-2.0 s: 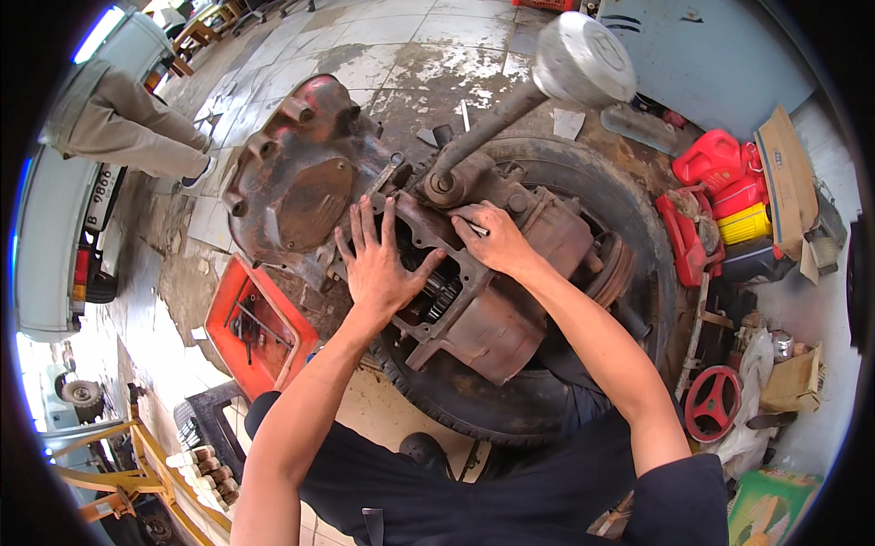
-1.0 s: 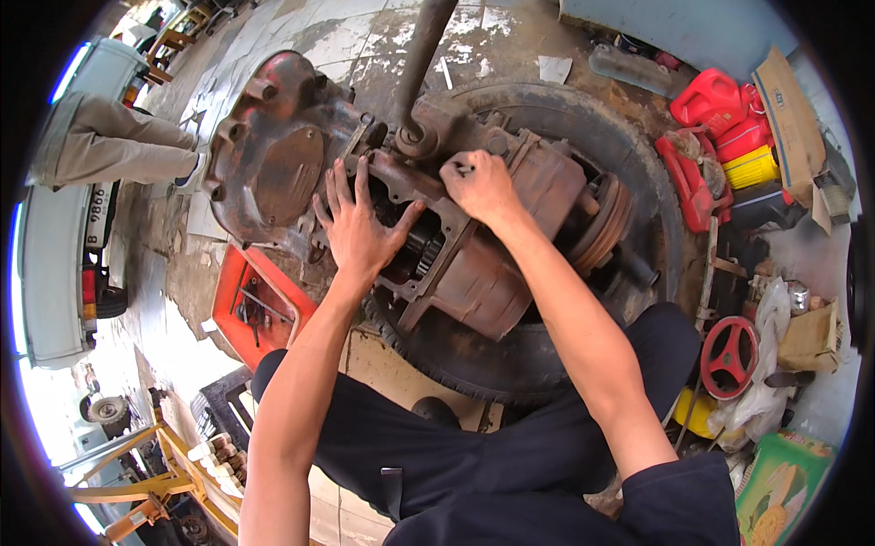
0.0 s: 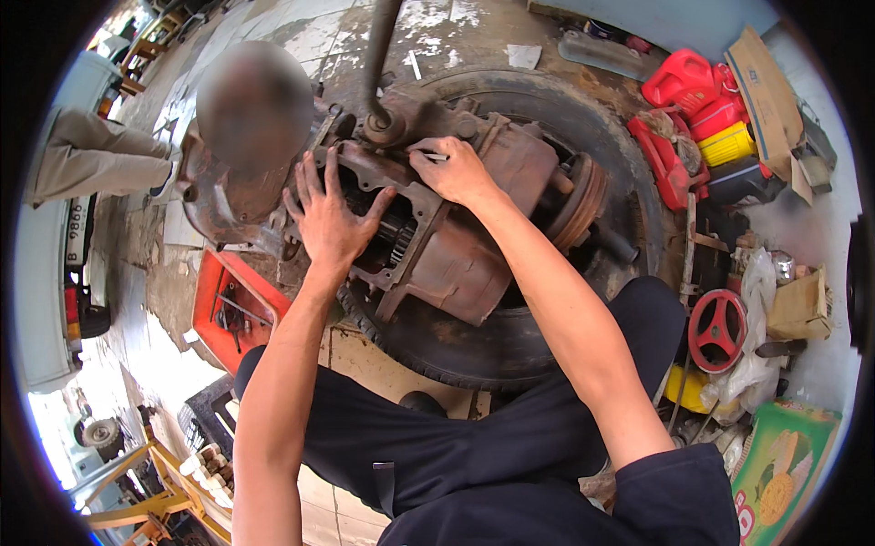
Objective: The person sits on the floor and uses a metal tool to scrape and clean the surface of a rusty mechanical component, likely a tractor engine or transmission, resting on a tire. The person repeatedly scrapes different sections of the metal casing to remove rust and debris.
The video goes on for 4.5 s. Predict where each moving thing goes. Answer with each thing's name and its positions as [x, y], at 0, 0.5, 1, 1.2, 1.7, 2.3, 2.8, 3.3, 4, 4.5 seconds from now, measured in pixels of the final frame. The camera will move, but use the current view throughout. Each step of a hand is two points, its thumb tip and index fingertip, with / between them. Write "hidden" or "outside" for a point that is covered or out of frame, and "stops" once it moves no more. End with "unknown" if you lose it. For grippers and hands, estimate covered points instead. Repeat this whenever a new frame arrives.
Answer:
thin metal scraper tool: [429, 156] [431, 156] [432, 152] [441, 158] [408, 166] [436, 154] [389, 158] [410, 183] [442, 149] [448, 149]
left hand: [391, 193]/[331, 147] [387, 194]/[327, 148] [391, 194]/[332, 146] [392, 195]/[332, 149] [399, 194]/[339, 145] [405, 193]/[339, 147] [391, 187]/[340, 148] [375, 184]/[337, 150] [377, 188]/[333, 155] unknown
right hand: [411, 155]/[413, 151] [412, 155]/[407, 149] [417, 148]/[418, 143] [424, 160]/[424, 157] [396, 165]/[404, 162] [416, 152]/[416, 149] [376, 161]/[382, 144] [384, 178]/[393, 168] [422, 145]/[420, 148] [428, 146]/[431, 151]

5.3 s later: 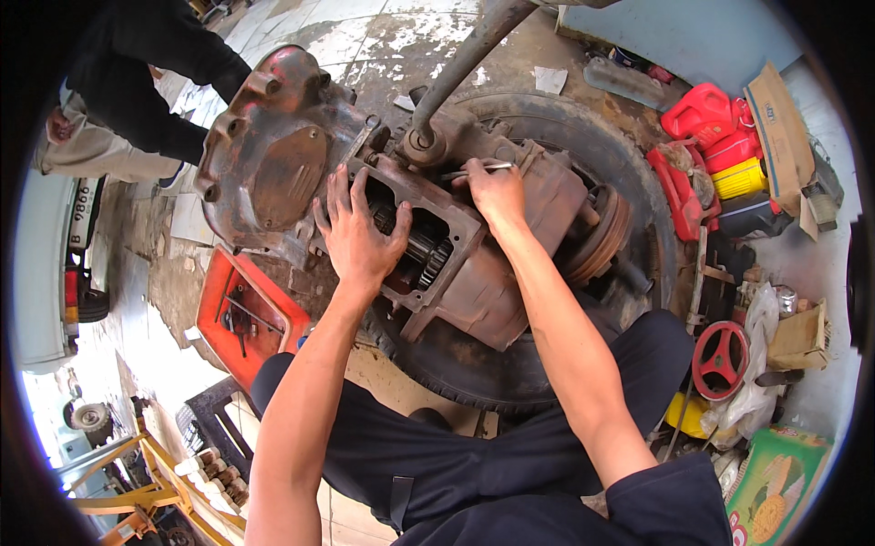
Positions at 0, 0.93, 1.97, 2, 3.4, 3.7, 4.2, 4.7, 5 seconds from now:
thin metal scraper tool: [479, 169] [469, 175] [456, 184] [455, 184] [510, 204] [499, 192] [518, 189] [508, 199] [513, 202]
right hand: [470, 163]/[464, 176] [460, 163]/[450, 172] [439, 184]/[436, 179] [440, 182]/[439, 180] [495, 191]/[496, 193] [485, 187]/[482, 188] [503, 182]/[498, 194] [504, 188]/[495, 198] [508, 191]/[500, 201]

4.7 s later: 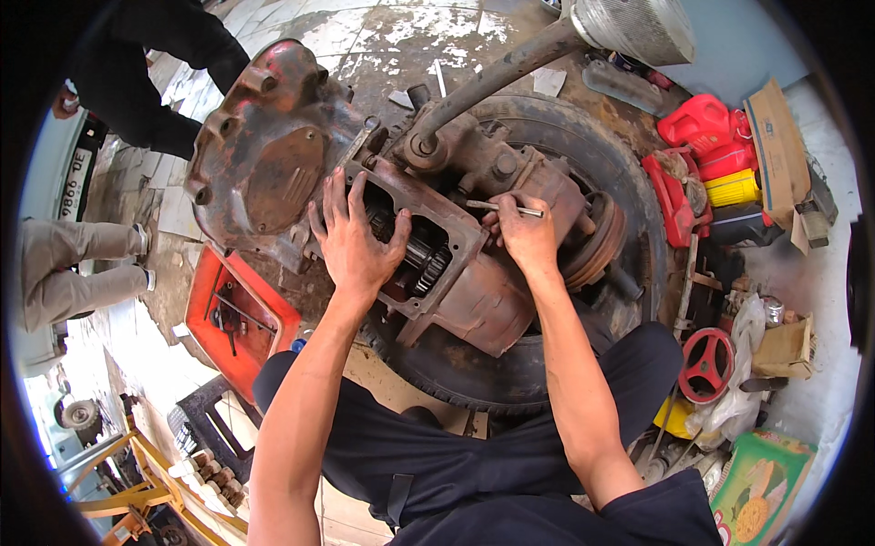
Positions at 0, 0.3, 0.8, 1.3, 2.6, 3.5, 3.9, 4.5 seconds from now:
thin metal scraper tool: [503, 207] [508, 210] [502, 213] [496, 205] [505, 216] [532, 207] [497, 215] [478, 217]
right hand: [500, 196]/[489, 205] [503, 199]/[494, 208] [492, 201]/[495, 209] [489, 193]/[485, 202] [497, 200]/[495, 206] [504, 186]/[484, 197] [482, 204]/[480, 210] [464, 209]/[461, 205]

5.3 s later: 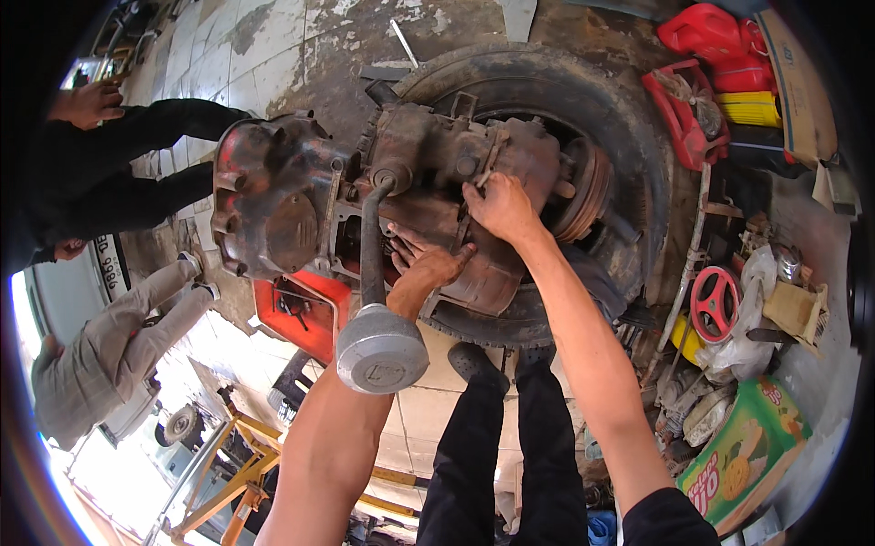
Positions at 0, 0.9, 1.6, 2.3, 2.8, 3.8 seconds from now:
thin metal scraper tool: [480, 183] [474, 194] [492, 163] hidden hidden [485, 196]
left hand: [477, 249]/[398, 225] [472, 249]/[410, 243] [482, 244]/[423, 230] [477, 234]/[430, 224] [493, 236]/[423, 200] [487, 237]/[405, 210]
right hand: [465, 188]/[474, 194] [456, 204]/[459, 214] [471, 184]/[474, 188] [462, 182]/[472, 198] [479, 186]/[483, 170] [464, 193]/[474, 192]

